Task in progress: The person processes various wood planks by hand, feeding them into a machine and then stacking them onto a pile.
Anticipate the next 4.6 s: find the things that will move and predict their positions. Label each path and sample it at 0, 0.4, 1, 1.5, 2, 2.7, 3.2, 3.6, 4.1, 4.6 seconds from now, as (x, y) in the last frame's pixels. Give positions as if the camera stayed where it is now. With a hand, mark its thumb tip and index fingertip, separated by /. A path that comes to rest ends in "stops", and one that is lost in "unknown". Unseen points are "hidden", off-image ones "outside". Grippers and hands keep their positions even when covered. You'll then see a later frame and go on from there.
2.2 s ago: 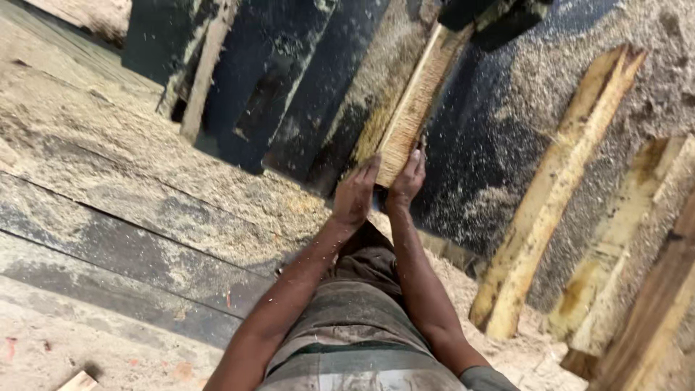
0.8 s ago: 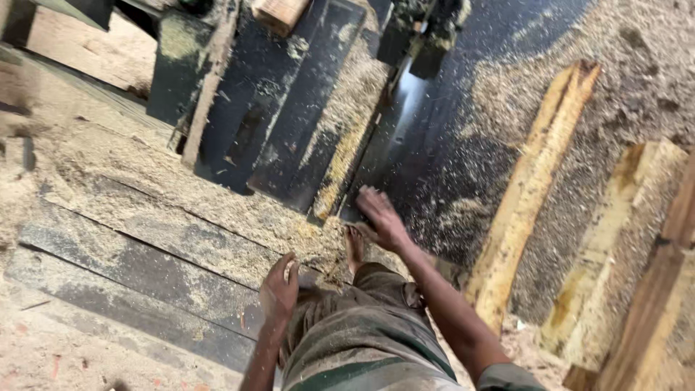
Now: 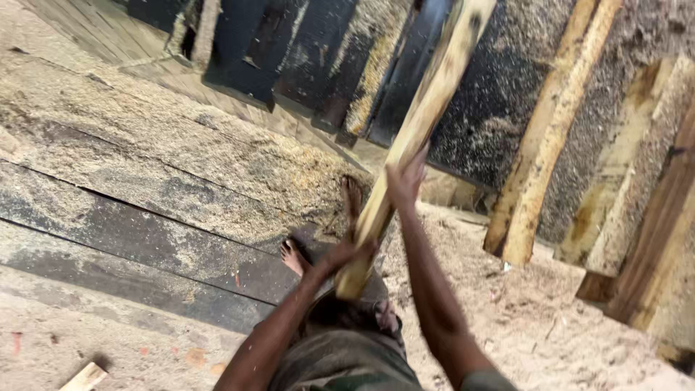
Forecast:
pale sawn plank with bark edge: (418, 128) (376, 149) (381, 48) (370, 27) (385, 47) (389, 10) outside outside outside outside
left hand: (368, 238)/(349, 225) (334, 247)/(324, 235) (353, 163)/(328, 136) (367, 97)/(349, 47) (340, 163)/(339, 130) (341, 122)/(354, 84) (361, 62)/(375, 24) (370, 28)/outside (338, 179)/(339, 166) (329, 223)/(326, 209)
right hand: (385, 159)/(432, 136) (345, 168)/(390, 149) (354, 90)/(394, 76) (365, 9)/(401, 8) (370, 137)/(370, 124) (385, 91)/(388, 79) (406, 30)/(400, 25) outside outside (408, 120)/(429, 89)

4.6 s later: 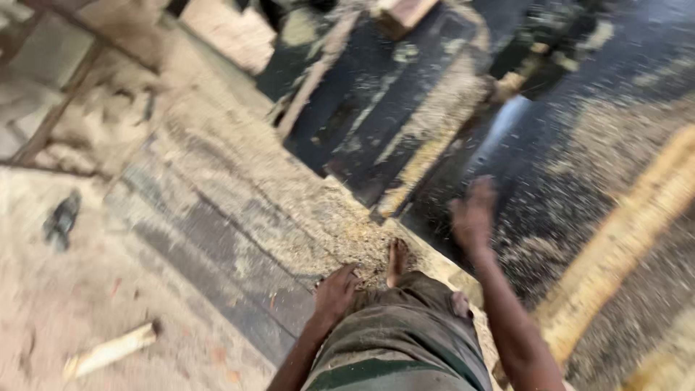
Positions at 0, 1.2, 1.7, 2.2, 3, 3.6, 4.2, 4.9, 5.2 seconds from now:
pale sawn plank with bark edge: (508, 85) (508, 85) (481, 245) (407, 232) (426, 190) (454, 148) (458, 127) (476, 104) (479, 103)
left hand: (354, 280)/(354, 265) (351, 310)/(350, 293) (413, 339)/(395, 302) (350, 333)/(342, 303) (377, 276)/(370, 267) (416, 235)/(392, 203) (428, 200)/(417, 168) (472, 129)/(468, 92) (476, 133)/(462, 92)
right hand: (453, 202)/(479, 179) (477, 230)/(522, 239) (406, 298)/(431, 293) (392, 241)/(410, 234) (416, 187)/(436, 192) (428, 159)/(456, 170) (416, 171)/(437, 177) (488, 192)/(486, 188) (542, 329)/(531, 328)

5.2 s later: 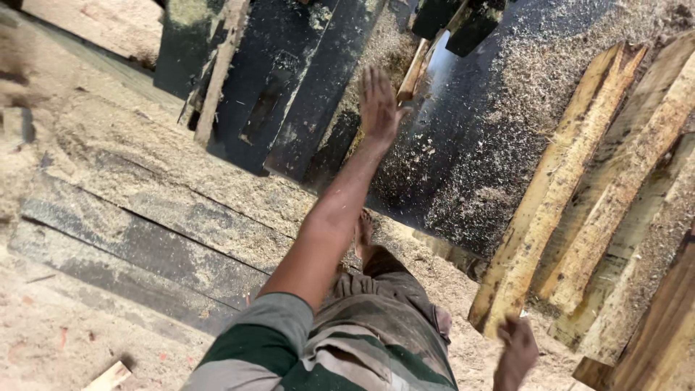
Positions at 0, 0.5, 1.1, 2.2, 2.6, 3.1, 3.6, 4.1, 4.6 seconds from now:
yellow speckled slab with split end: (554, 187) (581, 206) (441, 222) (394, 146) (404, 116) (408, 111) (418, 102) (425, 89) outside
left hand: (411, 113)/(383, 71) (361, 286)/(356, 263) (363, 322)/(356, 304) (348, 255)/(338, 247) (393, 202)/(364, 150) (389, 172)/(377, 123) (380, 187)/(394, 161) (399, 123)/(395, 102) (306, 300)/(294, 297)
right hand: (509, 314)/(502, 309) (558, 356)/(541, 332) (368, 341)/(358, 334) (375, 191)/(391, 184) (404, 135)/(410, 130) (419, 122)/(422, 111) (414, 158)/(418, 154) (444, 86)/(450, 83) (476, 203)/(523, 202)

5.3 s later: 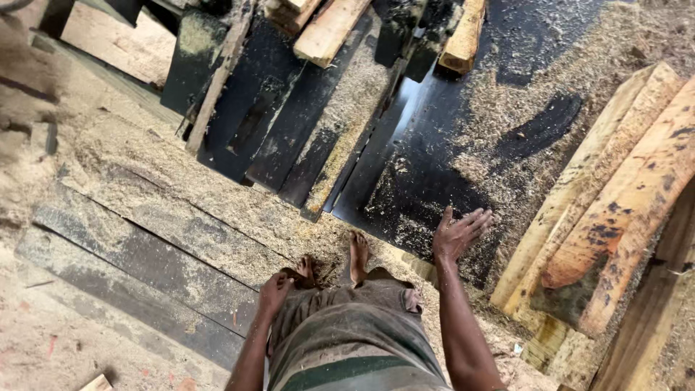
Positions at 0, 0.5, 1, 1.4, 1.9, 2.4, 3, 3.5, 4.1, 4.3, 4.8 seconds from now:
yellow speckled slab with split end: (465, 35) (465, 35) (385, 148) (346, 155) (356, 75) (373, 45) (377, 59) (380, 65) (405, 34) (403, 45) (398, 78)
left hand: (295, 266)/(288, 260) (306, 238)/(303, 225) (338, 257)/(338, 265) (307, 272)/(308, 278) (325, 182)/(302, 160) (363, 125)/(348, 81) (340, 153)/(344, 135) (353, 120)/(362, 94) (315, 228)/(311, 213) (278, 251)/(277, 249) (300, 222)/(295, 213)
right hand: (449, 201)/(486, 204) (451, 111)/(475, 108) (350, 207)/(395, 194) (312, 214)/(357, 195) (327, 129)/(371, 114) (362, 72)/(393, 58) (367, 138)/(376, 129) (391, 103)/(390, 105) (401, 53)/(416, 42) (379, 84)/(390, 59) (400, 155)/(403, 148)

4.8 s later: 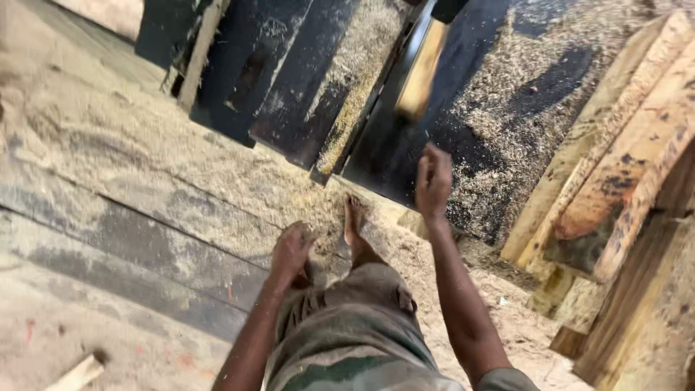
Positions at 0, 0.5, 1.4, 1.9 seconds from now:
yellow speckled slab with split end: (424, 67) (407, 142) (375, 89) (388, 45)
left hand: (315, 227)/(308, 216) (350, 254)/(346, 255) (337, 206)/(313, 164) (380, 105)/(371, 56)
right hand: (424, 155)/(426, 146) (366, 206)/(393, 187) (329, 151)/(359, 142) (374, 46)/(395, 34)

